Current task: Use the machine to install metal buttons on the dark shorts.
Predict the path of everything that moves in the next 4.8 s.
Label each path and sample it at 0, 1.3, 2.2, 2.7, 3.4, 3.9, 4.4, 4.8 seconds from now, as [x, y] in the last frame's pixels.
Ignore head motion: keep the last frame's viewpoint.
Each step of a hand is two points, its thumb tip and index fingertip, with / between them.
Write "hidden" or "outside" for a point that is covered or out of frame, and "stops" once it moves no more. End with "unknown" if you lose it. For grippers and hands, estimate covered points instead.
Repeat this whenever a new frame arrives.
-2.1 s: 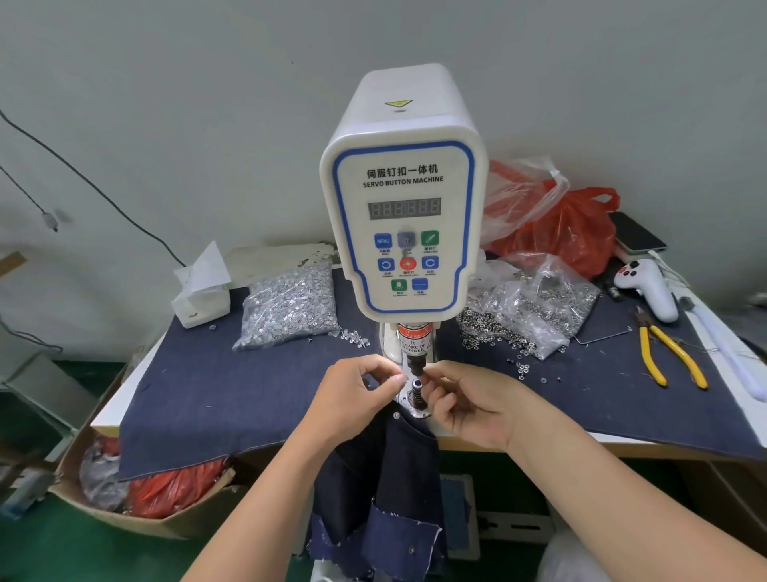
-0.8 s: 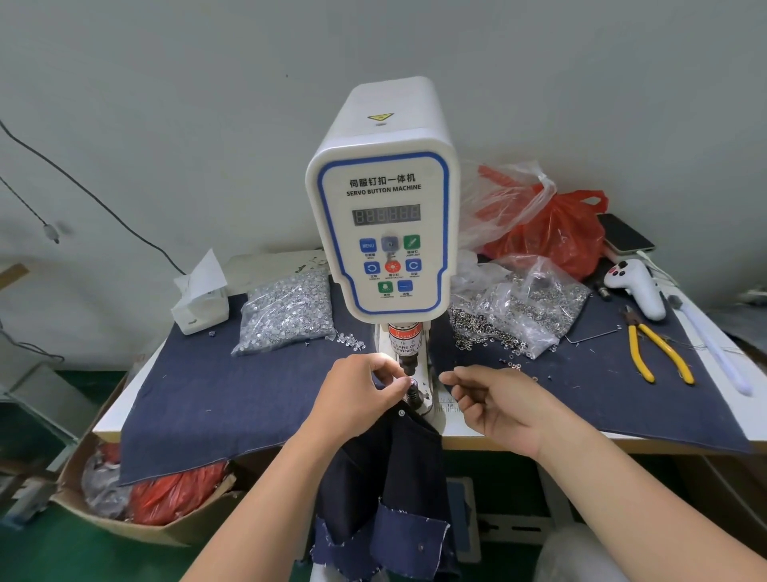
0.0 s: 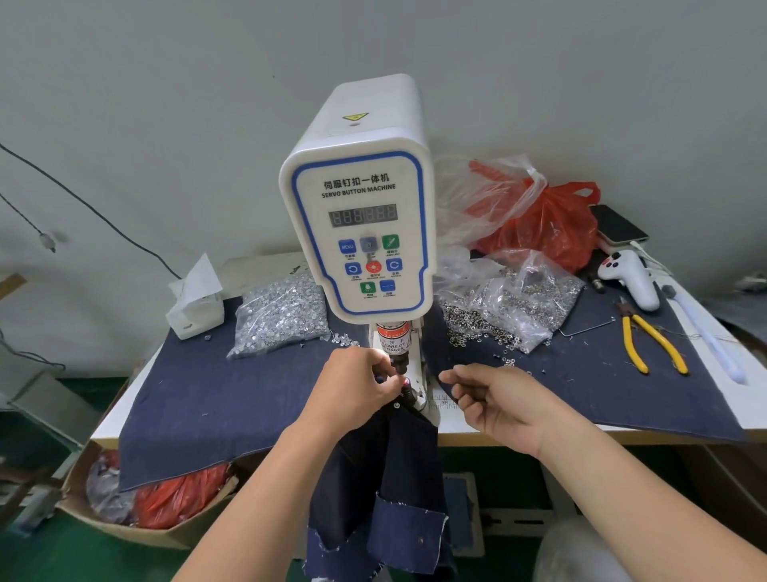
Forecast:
dark denim shorts: [379, 492] [384, 498] [414, 510] [432, 499] [425, 477] [429, 461] [428, 462] [426, 466]
left hand: [405, 375]/[391, 385] [379, 374]/[376, 394] [384, 405]/[391, 418] [388, 400]/[382, 416] [377, 400]/[368, 414] [365, 386]/[370, 401] stops
right hand: [450, 373]/[440, 385] [412, 407]/[404, 409] [409, 432]/[422, 418] [431, 433]/[437, 421] [434, 399]/[440, 403] [437, 381]/[442, 387] [442, 386]/[438, 392] [432, 379]/[449, 387]

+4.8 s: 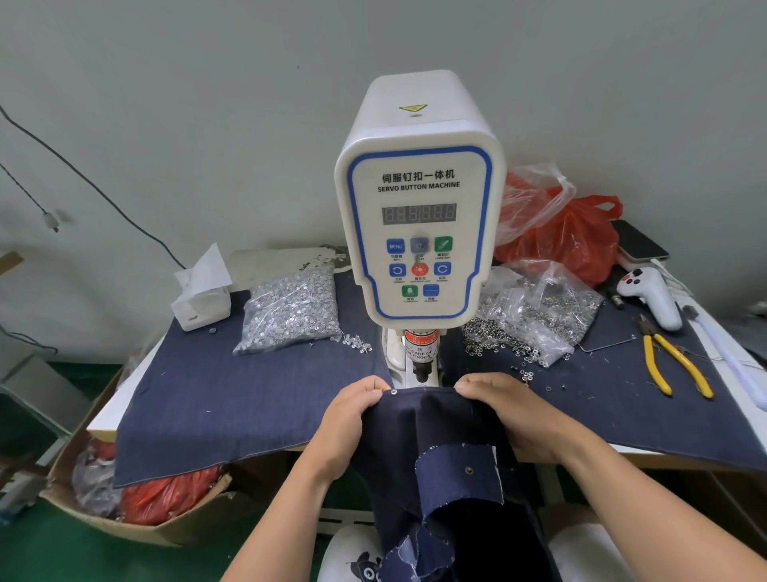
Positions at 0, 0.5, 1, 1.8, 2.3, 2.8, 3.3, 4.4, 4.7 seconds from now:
dark denim shorts: [443, 480] [445, 480] [445, 479] [441, 517] [504, 516] [416, 527] [424, 536] [412, 545] [386, 533]
small silver button cap: hidden hidden [423, 389] [418, 430] [442, 461] [409, 448] [413, 452] hidden hidden
left hand: [381, 396]/[388, 409] [383, 394]/[387, 408] [383, 396]/[389, 410] [346, 446]/[372, 422] [402, 460]/[403, 459] [384, 400]/[394, 418] [385, 413]/[386, 418] [372, 440]/[401, 447] [323, 421]/[370, 430]
right hand: [453, 389]/[470, 398] [455, 392]/[474, 398] [456, 394]/[468, 401] [464, 431]/[447, 426] [466, 439]/[446, 417] [439, 452]/[451, 451] [437, 451]/[452, 474] [483, 407]/[470, 415] [465, 483]/[470, 496]

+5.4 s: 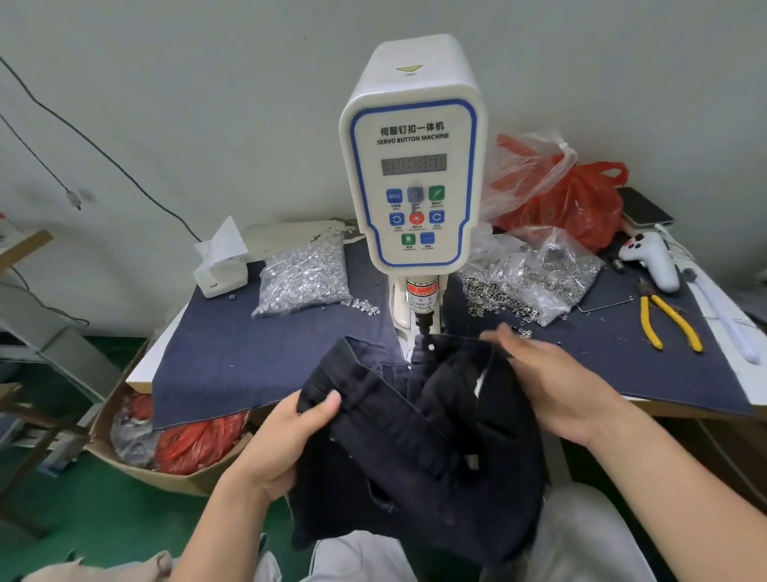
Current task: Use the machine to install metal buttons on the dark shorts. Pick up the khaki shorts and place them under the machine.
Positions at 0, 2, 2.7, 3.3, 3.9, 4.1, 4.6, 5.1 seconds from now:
dark denim shorts: [419, 444] outside hidden hidden hidden hidden hidden hidden
khaki shorts: [102, 569] hidden outside outside [474, 408] [415, 429] [431, 437] [432, 437]
right hand: [488, 336]/[468, 337] outside [446, 506]/[452, 503] outside/[227, 463] [516, 292]/[495, 305] [531, 302]/[501, 307] [545, 335]/[525, 347] [549, 347]/[513, 353]

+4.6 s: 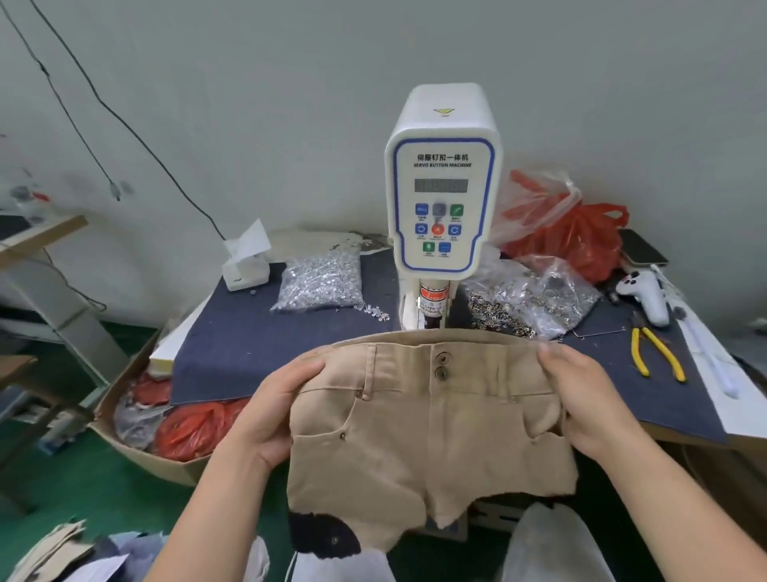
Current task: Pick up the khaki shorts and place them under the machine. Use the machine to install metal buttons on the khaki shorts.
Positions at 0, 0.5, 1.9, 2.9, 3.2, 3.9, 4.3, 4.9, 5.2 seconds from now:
khaki shorts: [429, 430] [430, 430] [473, 456] [465, 479] [464, 475] [433, 454] [448, 447] [430, 456] [410, 448]
left hand: [327, 360]/[344, 351] [307, 342]/[327, 354] [426, 413]/[448, 446] [455, 418]/[466, 430] [442, 404]/[439, 392] [408, 385]/[390, 354] [429, 424]/[420, 412] [421, 390]/[415, 419] [385, 394]/[387, 410]
right hand: [539, 348]/[521, 358] [542, 357]/[510, 361] [468, 389]/[450, 377] [494, 431]/[471, 397] [478, 378]/[465, 377] [481, 399]/[476, 390] [483, 386]/[480, 371] [529, 328]/[523, 335] [520, 336]/[519, 338]

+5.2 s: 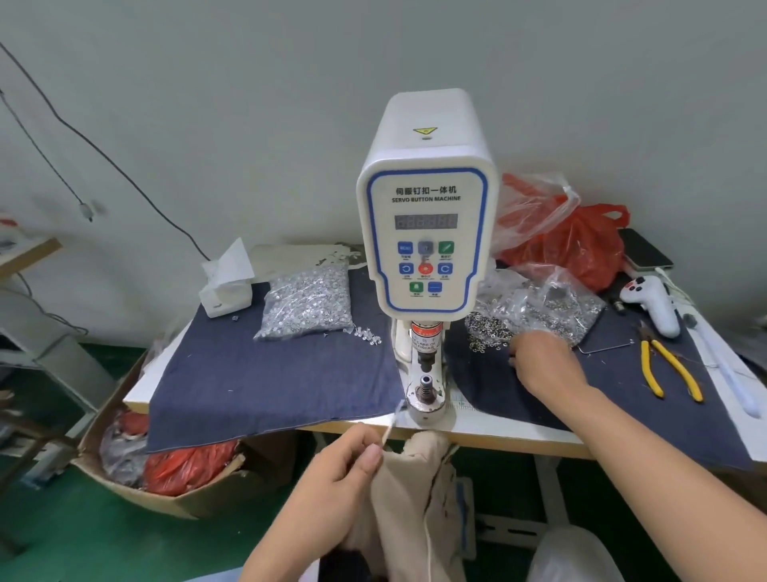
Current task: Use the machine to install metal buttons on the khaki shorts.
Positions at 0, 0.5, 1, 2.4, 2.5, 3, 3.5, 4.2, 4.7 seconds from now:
khaki shorts: [407, 510] [353, 516] [381, 484] [413, 512] [415, 512] [398, 521] [418, 521] [409, 512] [390, 521]
small metal button backing: hidden hidden [467, 369] [440, 377] [426, 380] stops
small silver button cap: hidden hidden hidden [410, 370] [415, 370] [425, 375] [424, 373] hidden hidden
left hand: [377, 445]/[380, 466] [351, 368]/[345, 391] [366, 335]/[362, 340] [412, 368]/[414, 375] [416, 367]/[419, 375] [426, 372]/[423, 374] [425, 368]/[419, 369] [381, 359]/[400, 369] [377, 402]/[384, 379]
right hand: [523, 357]/[521, 359] [507, 341]/[513, 351] [467, 370]/[466, 380] [453, 365]/[438, 377] [474, 362]/[458, 373] [492, 370]/[476, 381] [492, 369]/[476, 381] [482, 375]/[469, 384] [407, 454]/[413, 450]

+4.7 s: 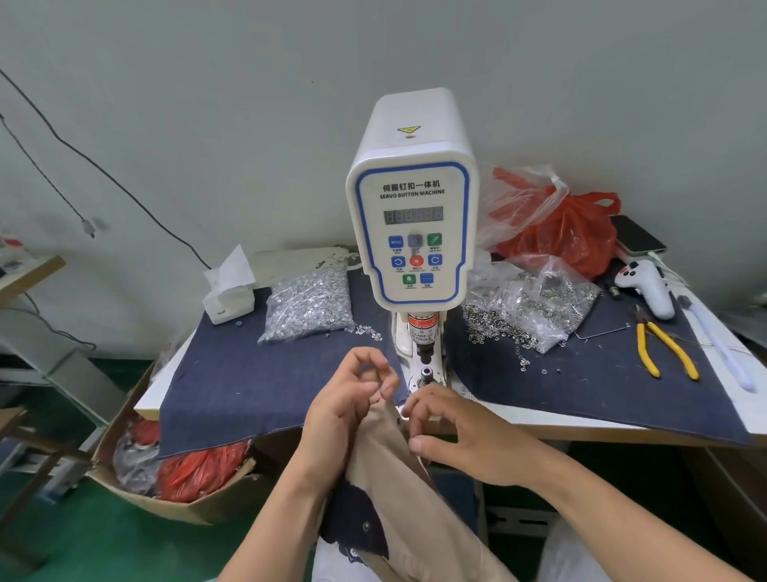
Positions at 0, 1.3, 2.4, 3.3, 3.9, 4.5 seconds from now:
khaki shorts: [395, 504] [465, 484] [475, 475] [460, 451] stops
left hand: [378, 392]/[384, 370] [412, 405]/[391, 427] [416, 393]/[413, 406] [395, 363]/[405, 379] stops
right hand: [410, 442]/[415, 437] [459, 412]/[447, 414] [453, 411]/[442, 414] [441, 368]/[439, 377] [443, 381]/[440, 379] [441, 366]/[438, 372]

